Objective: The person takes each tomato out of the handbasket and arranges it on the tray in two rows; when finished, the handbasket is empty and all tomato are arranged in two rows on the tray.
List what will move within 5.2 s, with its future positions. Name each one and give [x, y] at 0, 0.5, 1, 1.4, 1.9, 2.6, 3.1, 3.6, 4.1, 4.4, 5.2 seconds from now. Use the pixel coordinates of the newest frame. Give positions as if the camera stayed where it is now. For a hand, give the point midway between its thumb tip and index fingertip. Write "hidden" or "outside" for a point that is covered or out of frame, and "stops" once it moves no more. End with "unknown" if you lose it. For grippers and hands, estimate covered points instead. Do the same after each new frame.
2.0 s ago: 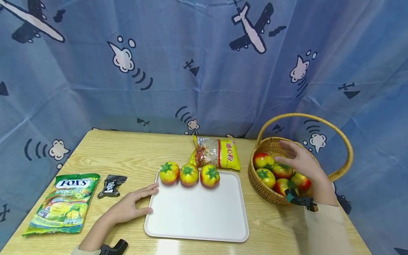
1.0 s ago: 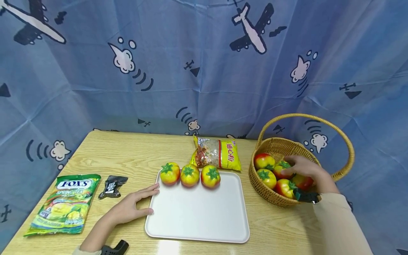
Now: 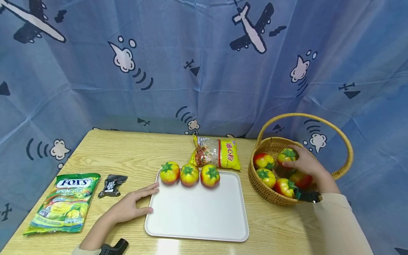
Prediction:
yellow-red tomato: [287, 158] [286, 157] [273, 158] [257, 163] [234, 170] [229, 177] stops
right hand: [290, 154] [291, 152] [279, 155] [263, 160] [239, 168] [235, 173] [233, 174] [235, 172] [240, 169] [250, 165] [287, 153]

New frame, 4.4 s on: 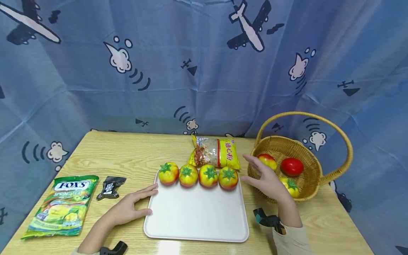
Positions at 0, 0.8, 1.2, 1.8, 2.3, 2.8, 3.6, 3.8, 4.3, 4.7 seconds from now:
yellow-red tomato: [292, 167] [292, 167] [292, 167] [292, 167] [291, 166] [292, 166] [296, 166] [295, 164] [286, 158] [285, 157]
right hand: [249, 165] [286, 152] [291, 152] [288, 162] [290, 167] [291, 164] [296, 163] [296, 162] [290, 157] [289, 155]

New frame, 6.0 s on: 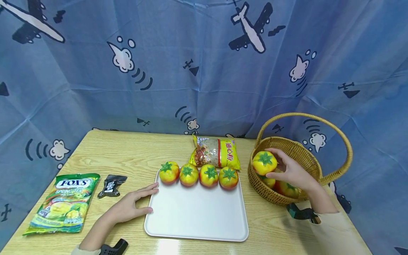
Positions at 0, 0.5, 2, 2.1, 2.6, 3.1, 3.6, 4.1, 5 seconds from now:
yellow-red tomato: [265, 163] [248, 169] [176, 200] [174, 201] [167, 202] stops
right hand: [272, 161] [255, 167] [183, 197] [181, 198] [175, 199] [173, 198] [172, 197] [184, 190] [252, 155]

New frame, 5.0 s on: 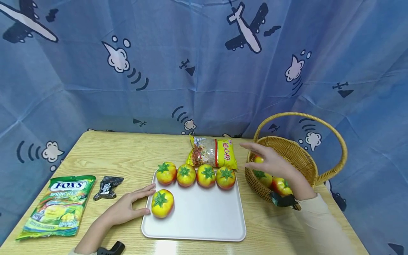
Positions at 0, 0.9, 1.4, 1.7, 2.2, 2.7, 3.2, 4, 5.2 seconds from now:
yellow-red tomato: [260, 160] [263, 161] [262, 162] [262, 162] [264, 161] [267, 159] [267, 155] [243, 160] [190, 196]
right hand: [249, 154] [269, 159] [269, 160] [269, 160] [269, 159] [272, 157] [272, 152] [249, 158] [197, 192]

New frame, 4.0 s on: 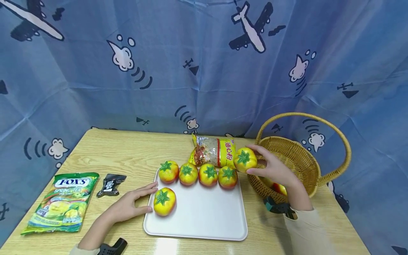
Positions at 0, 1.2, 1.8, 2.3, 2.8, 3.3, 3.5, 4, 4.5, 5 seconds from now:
yellow-red tomato: [245, 160] [192, 194] [188, 202] stops
right hand: [252, 158] [199, 191] [195, 199] [194, 198] [197, 195] [221, 179] [235, 175] [266, 167] [270, 169] [269, 173]

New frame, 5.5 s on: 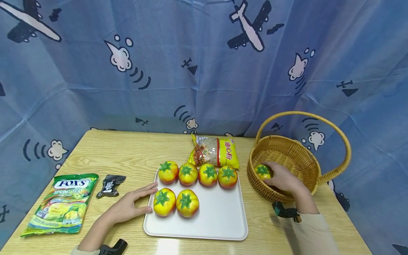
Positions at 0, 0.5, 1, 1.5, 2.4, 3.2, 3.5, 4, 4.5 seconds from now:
yellow-red tomato: [263, 174] [268, 165] [260, 165] [241, 173] [216, 197] [210, 206] stops
right hand: [267, 171] [271, 162] [264, 163] [246, 172] [220, 195] [215, 202] [216, 201] [232, 189] [277, 174]

